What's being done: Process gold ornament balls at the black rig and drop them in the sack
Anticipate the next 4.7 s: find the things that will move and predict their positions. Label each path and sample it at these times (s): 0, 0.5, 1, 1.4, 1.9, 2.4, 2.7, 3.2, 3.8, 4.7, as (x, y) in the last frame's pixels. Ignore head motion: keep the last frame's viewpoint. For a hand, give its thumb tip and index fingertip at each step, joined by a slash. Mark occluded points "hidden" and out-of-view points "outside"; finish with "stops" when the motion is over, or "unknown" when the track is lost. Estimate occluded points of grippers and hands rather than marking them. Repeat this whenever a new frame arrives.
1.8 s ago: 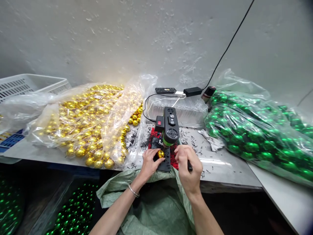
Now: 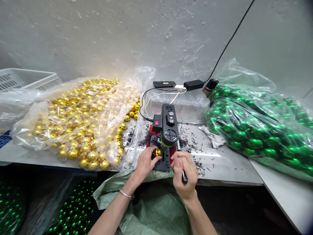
black press lever handle: (184, 177) (178, 178) (173, 176) (189, 173) (185, 176) (184, 176) (184, 177) (178, 178) (180, 178) (183, 175)
gold ornament ball: (158, 152) (160, 153) (161, 154) (157, 166) hidden hidden hidden hidden hidden hidden
gold ornament ball: hidden hidden hidden hidden hidden (150, 147) (157, 151) (161, 152) (160, 152) hidden
left hand: (160, 156)/(159, 149) (163, 157)/(161, 148) (163, 157)/(161, 148) (160, 172)/(158, 157) (127, 125)/(126, 126) (151, 146)/(150, 142) (159, 154)/(157, 147) (163, 156)/(161, 149) (162, 155)/(161, 148) (135, 133)/(133, 126)
right hand: (177, 161)/(171, 168) (174, 165)/(169, 169) (171, 166)/(167, 170) (181, 156)/(176, 166) (179, 160)/(173, 168) (178, 160)/(172, 168) (178, 161)/(172, 169) (174, 165)/(169, 170) (177, 162)/(171, 169) (177, 160)/(172, 168)

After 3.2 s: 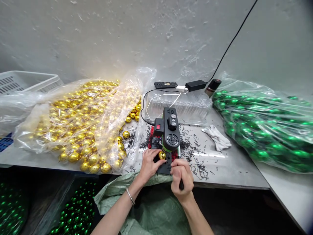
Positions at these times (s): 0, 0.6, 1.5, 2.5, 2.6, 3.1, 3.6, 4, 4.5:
black press lever handle: (181, 183) (184, 184) (187, 181) (185, 184) (181, 183) (180, 184) (176, 181) (194, 178) (188, 182)
gold ornament ball: hidden hidden (132, 133) (162, 155) (163, 155) (162, 156) (162, 155) (160, 165) hidden
left hand: (164, 158)/(162, 151) (164, 157)/(163, 150) (136, 135)/(134, 128) (164, 158)/(162, 151) (164, 158)/(162, 151) (163, 158)/(162, 151) (164, 158)/(162, 151) (163, 171)/(160, 157) (129, 139)/(128, 137)
right hand: (177, 169)/(171, 174) (179, 167)/(174, 174) (180, 164)/(175, 173) (178, 168)/(173, 174) (176, 169)/(171, 175) (177, 170)/(171, 174) (174, 171)/(168, 174) (183, 160)/(180, 171) (181, 164)/(176, 174)

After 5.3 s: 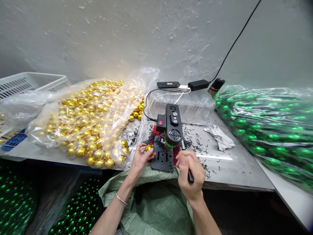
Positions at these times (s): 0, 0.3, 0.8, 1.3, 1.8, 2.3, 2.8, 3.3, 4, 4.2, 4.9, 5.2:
black press lever handle: (190, 176) (191, 176) (191, 177) (180, 179) (180, 178) (188, 177) (187, 177) (187, 178) (187, 179) (186, 179) (180, 180) (180, 180)
gold ornament ball: (149, 149) (157, 151) (164, 152) (164, 152) (164, 151) (151, 198) hidden hidden hidden hidden hidden hidden
left hand: (153, 149)/(149, 144) (159, 154)/(157, 146) (166, 156)/(165, 148) (167, 157)/(165, 149) (167, 157)/(165, 148) (148, 149)/(148, 139) (140, 122)/(138, 118) (161, 155)/(160, 148) (164, 157)/(164, 149) stops
right hand: (182, 159)/(178, 169) (183, 158)/(178, 168) (182, 158)/(178, 168) (177, 167)/(171, 170) (177, 166)/(172, 170) (181, 161)/(176, 169) (180, 161)/(175, 170) (181, 161)/(175, 169) (179, 162)/(175, 170) (179, 162)/(175, 170) (177, 167)/(171, 170) (176, 168)/(171, 170)

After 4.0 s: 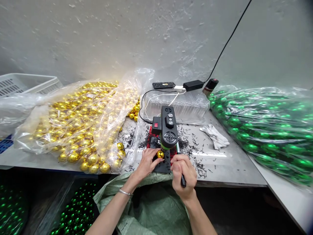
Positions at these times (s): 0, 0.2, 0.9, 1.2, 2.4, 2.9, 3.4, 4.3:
black press lever handle: (183, 181) (183, 181) (177, 182) (176, 182) (185, 177) (185, 178) (185, 179) (176, 180)
gold ornament ball: (120, 146) (120, 146) (120, 146) (120, 146) hidden (139, 148) (159, 154) (160, 155)
left hand: (161, 158)/(161, 150) (162, 157)/(161, 150) (162, 159)/(161, 151) (163, 158)/(161, 152) (123, 146)/(124, 146) (142, 147)/(144, 142) (161, 157)/(160, 149) (164, 159)/(161, 151)
right hand: (176, 164)/(172, 173) (176, 164)/(171, 172) (174, 169)/(168, 172) (173, 170)/(167, 172) (178, 160)/(173, 171) (178, 161)/(173, 171) (178, 162)/(172, 171) (172, 169)/(167, 172)

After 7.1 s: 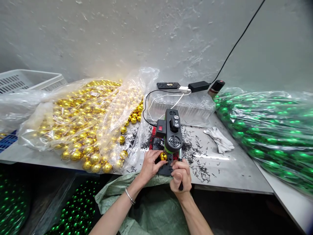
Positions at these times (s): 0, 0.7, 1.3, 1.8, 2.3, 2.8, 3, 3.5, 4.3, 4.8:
black press lever handle: (180, 185) (195, 182) (191, 184) (191, 185) (195, 184) (194, 185) (191, 186) (181, 186) (191, 184) (189, 184)
gold ornament ball: (163, 156) (158, 169) hidden hidden hidden hidden hidden hidden hidden hidden
gold ornament ball: hidden hidden (132, 128) (154, 152) (162, 156) (162, 155) (163, 156) (164, 156) (159, 186) hidden
gold ornament ball: (122, 140) (122, 140) (122, 140) (122, 140) (122, 140) (122, 140) (122, 140) (122, 140) (122, 140) (135, 137)
left hand: (166, 160)/(164, 152) (162, 172)/(157, 156) (137, 131)/(134, 129) (158, 154)/(155, 149) (162, 159)/(162, 153) (162, 158)/(162, 152) (163, 159)/(163, 152) (164, 159)/(163, 152) (149, 162)/(146, 148) (138, 139)/(136, 136)
right hand: (177, 173)/(172, 175) (186, 163)/(180, 173) (183, 165)/(178, 175) (184, 166)/(178, 175) (186, 164)/(180, 173) (185, 166)/(179, 174) (182, 168)/(177, 176) (177, 172)/(172, 176) (184, 166)/(177, 175) (182, 166)/(177, 175)

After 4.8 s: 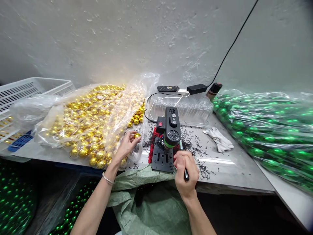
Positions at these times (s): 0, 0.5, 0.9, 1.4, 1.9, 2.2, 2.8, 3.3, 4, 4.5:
black press lever handle: (186, 174) (186, 174) (186, 174) (179, 178) (181, 177) (190, 172) (187, 174) (191, 172) (189, 174) (186, 176)
gold ornament ball: (137, 136) (155, 151) (162, 152) (164, 154) (165, 153) (162, 165) hidden hidden hidden hidden
gold ornament ball: hidden hidden hidden hidden hidden hidden hidden (158, 151) (163, 153) (164, 154)
left hand: (140, 138)/(138, 135) (159, 151)/(158, 147) (164, 157)/(164, 149) (167, 158)/(165, 150) (168, 158)/(165, 150) (165, 170)/(162, 156) (136, 125)/(135, 125) (160, 152)/(159, 147) (163, 155)/(163, 149) (166, 157)/(164, 150)
right hand: (180, 159)/(175, 167) (180, 159)/(175, 167) (180, 159)/(175, 167) (177, 165)/(171, 169) (178, 164)/(172, 170) (183, 156)/(178, 165) (180, 158)/(176, 168) (182, 156)/(178, 165) (182, 158)/(177, 166) (180, 161)/(176, 168)

